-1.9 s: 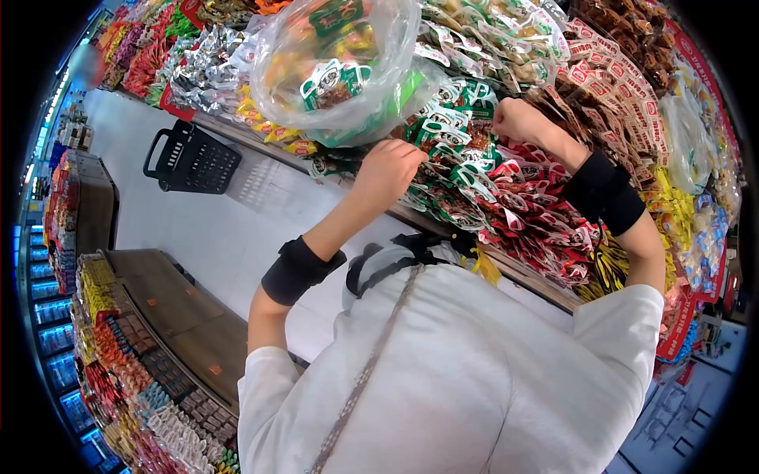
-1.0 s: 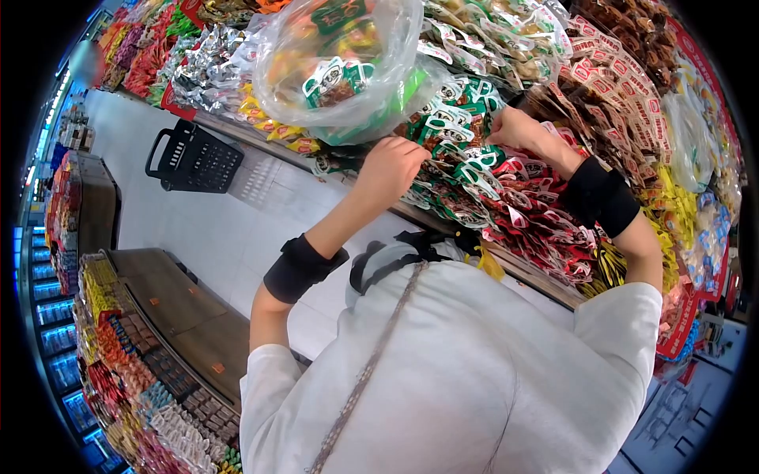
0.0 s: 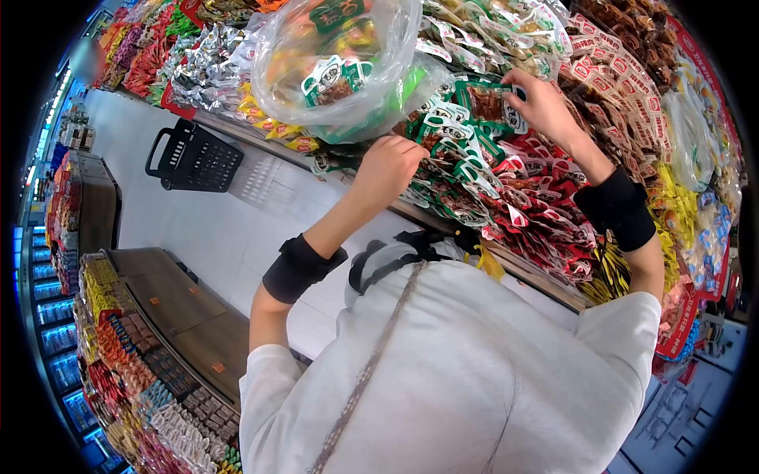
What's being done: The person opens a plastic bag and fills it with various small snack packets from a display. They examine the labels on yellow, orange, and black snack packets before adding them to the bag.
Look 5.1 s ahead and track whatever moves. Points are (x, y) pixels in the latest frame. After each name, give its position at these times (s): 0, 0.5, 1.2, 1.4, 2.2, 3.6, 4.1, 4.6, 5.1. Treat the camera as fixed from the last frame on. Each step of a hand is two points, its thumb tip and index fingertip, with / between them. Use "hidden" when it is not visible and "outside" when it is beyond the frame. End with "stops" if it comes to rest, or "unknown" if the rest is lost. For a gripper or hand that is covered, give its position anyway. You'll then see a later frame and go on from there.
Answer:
clear plastic bag: (337, 65) (337, 65) (337, 65) (337, 65) (337, 65) (338, 55) (346, 66) (304, 64) (259, 297)
green and white snack packet: (491, 104) (490, 120) (491, 135) (492, 144) (487, 121) hidden hidden hidden hidden
bunch of green and white snack packets: (336, 82) (336, 82) (336, 82) (336, 82) (336, 82) (331, 83) (343, 78) (319, 102) (270, 312)
right hand: (507, 96)/(508, 84) (482, 98)/(478, 92) (484, 110)/(480, 105) (485, 124)/(481, 117) (485, 101)/(482, 96) (395, 25)/(405, 46) (400, 45)/(398, 30) (363, 12)/(400, 28) (270, 256)/(304, 295)

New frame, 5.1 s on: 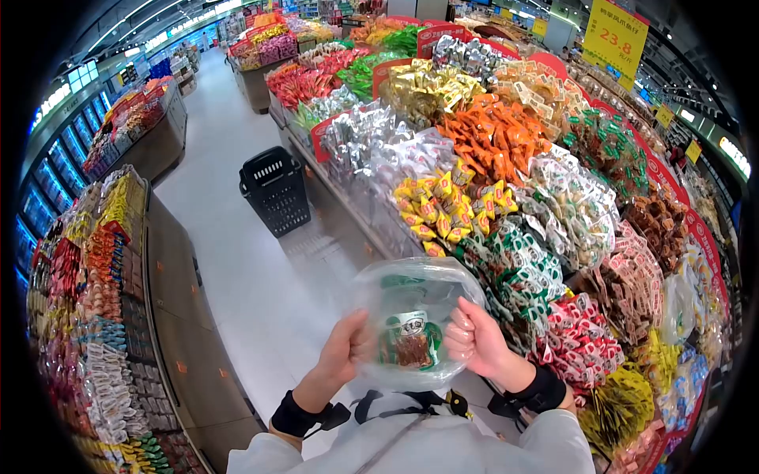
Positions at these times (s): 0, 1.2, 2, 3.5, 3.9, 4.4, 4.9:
clear plastic bag: (415, 325) (459, 423) (545, 455) (584, 292) (582, 306) stops
yellow snack packet: hidden hidden hidden hidden hidden (633, 392) (648, 370)
bunch of green and white snack packets: (410, 340) (453, 426) (538, 455) (576, 298) (574, 306) stops
left hand: (358, 308)/(352, 332) (434, 411)/(414, 428) (540, 440)/(531, 462) (585, 340)/(597, 328) (599, 350)/(615, 338) (596, 389)/(609, 382) (614, 393)/(624, 368)
right hand: (466, 298)/(474, 329) (505, 428)/(505, 448) (584, 451)/(577, 464) (608, 322)/(607, 318) (656, 336)/(657, 328) (634, 396)/(637, 393) (672, 372)/(670, 369)

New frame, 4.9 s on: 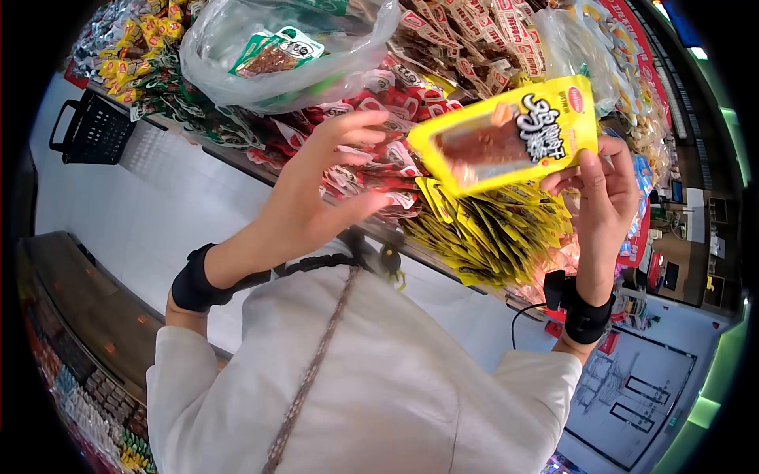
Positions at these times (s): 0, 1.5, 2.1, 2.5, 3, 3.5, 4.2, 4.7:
yellow snack packet: (504, 136) (399, 139) (370, 142) (390, 163) (391, 195) (242, 171) (310, 33) (304, 61)
left hand: (375, 196)/(384, 126) (345, 216)/(346, 181) (307, 193)/(315, 163) (328, 234)/(332, 222) (338, 285)/(345, 273) (256, 230)/(242, 181) (271, 36)/(294, 14) (283, 47)/(300, 23)
right hand: (586, 153)/(578, 146) (429, 150)/(414, 140) (426, 171)/(405, 168) (445, 146)/(439, 127) (440, 159)/(439, 137) (408, 215)/(402, 189) (374, 70)/(362, 59) (498, 74)/(499, 53)

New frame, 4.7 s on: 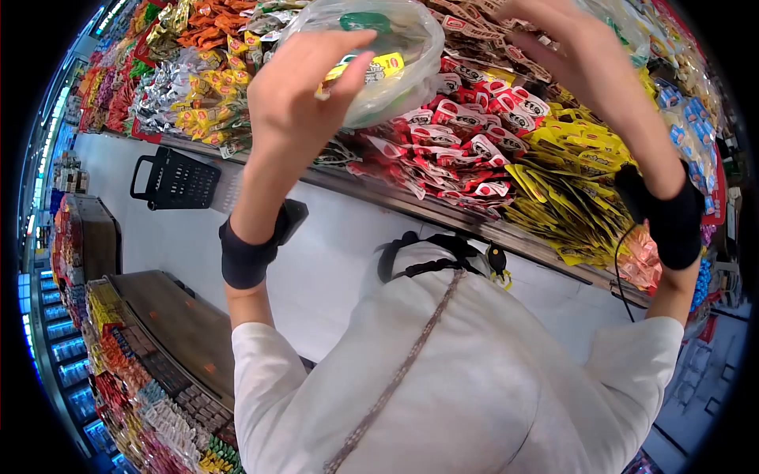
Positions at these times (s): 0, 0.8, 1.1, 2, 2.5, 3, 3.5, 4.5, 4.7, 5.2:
yellow snack packet: hidden (617, 148) (603, 119) (329, 58) (352, 69) (365, 58) (363, 70) stops
left hand: (360, 58)/(368, 38) (474, 187)/(492, 170) (515, 160)/(513, 118) (305, 57)/(315, 37) (355, 58)/(350, 39) (369, 27)/(360, 27) (412, 92)/(417, 62) (445, 146)/(450, 122) (429, 150)/(433, 128) (414, 143)/(420, 122)
right hand: (527, 40)/(520, 22) (634, 143)/(634, 137) (649, 105)/(644, 105) (632, 136)/(624, 130) (624, 170)/(616, 163) (620, 168)/(611, 161) (601, 154)/(593, 148) outside unknown

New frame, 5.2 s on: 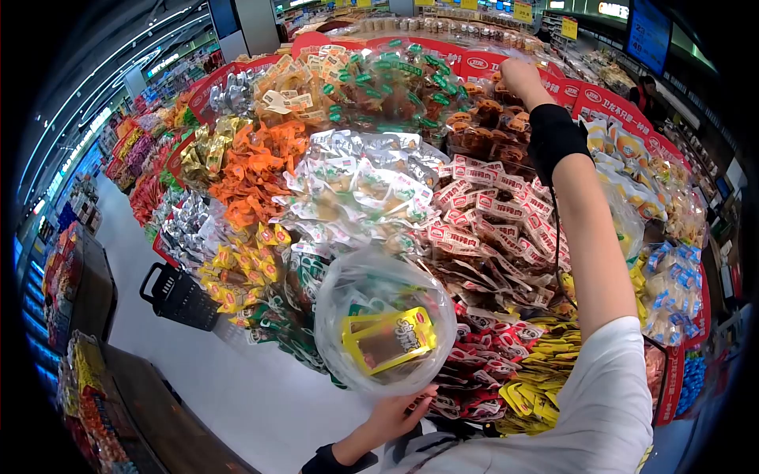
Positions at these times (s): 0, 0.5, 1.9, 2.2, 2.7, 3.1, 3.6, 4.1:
clear plastic bag: (384, 322) (384, 322) (385, 320) (384, 318) (385, 323) (394, 328) (389, 315) (413, 422)
yellow snack packet: (394, 339) (394, 339) (394, 339) (394, 339) (394, 339) (377, 343) (383, 344) (411, 467)
orange and black snack packet: (505, 85) (499, 22) (397, 344) (397, 350) (391, 357) (394, 369) (398, 390) outside
left hand: (428, 403)/(434, 388) (440, 408)/(448, 396) (345, 332)/(311, 314) (328, 323)/(325, 320) (326, 322)/(325, 325) (349, 337)/(345, 330) (331, 316)/(335, 338) (353, 435)/(346, 460)
right hand: (508, 74)/(509, 74) outside (391, 309)/(388, 300) (369, 337)/(366, 329) (380, 296)/(372, 276) (437, 320)/(442, 301) (430, 310)/(436, 311) (452, 440)/(467, 442)

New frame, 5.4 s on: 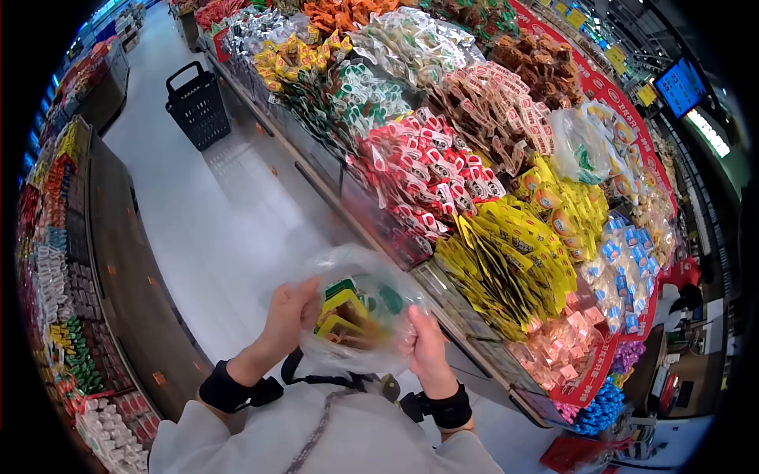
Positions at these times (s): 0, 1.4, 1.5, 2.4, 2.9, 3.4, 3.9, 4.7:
clear plastic bag: (359, 310) (146, 186) (143, 177) (148, 96) (140, 80) (135, 75) (139, 60) (121, 67)
yellow snack packet: (337, 310) (136, 196) (133, 185) (141, 103) (134, 86) (129, 81) (135, 62) (118, 69)
yellow snack packet: (344, 326) (138, 193) (135, 182) (145, 101) (137, 84) (132, 79) (138, 62) (120, 69)
orange and black snack packet: (358, 335) hidden hidden (140, 92) (133, 78) (129, 73) (136, 57) (118, 65)
bunch of green and white snack packets: (339, 290) hidden hidden (138, 103) (133, 85) (128, 80) (134, 62) (118, 69)
left hand: (312, 279)/(297, 307) (125, 196)/(121, 211) (123, 186)/(120, 201) (130, 107)/(129, 114) (128, 89)/(125, 95) (123, 85)/(121, 89) (128, 67)/(125, 72) (113, 74)/(110, 77)
right hand: (409, 306)/(410, 329) (182, 140)/(183, 154) (177, 129)/(180, 142) (169, 72)/(171, 77) (158, 62)/(157, 66) (149, 60)/(149, 63) (149, 50)/(152, 50) (130, 58)/(131, 58)

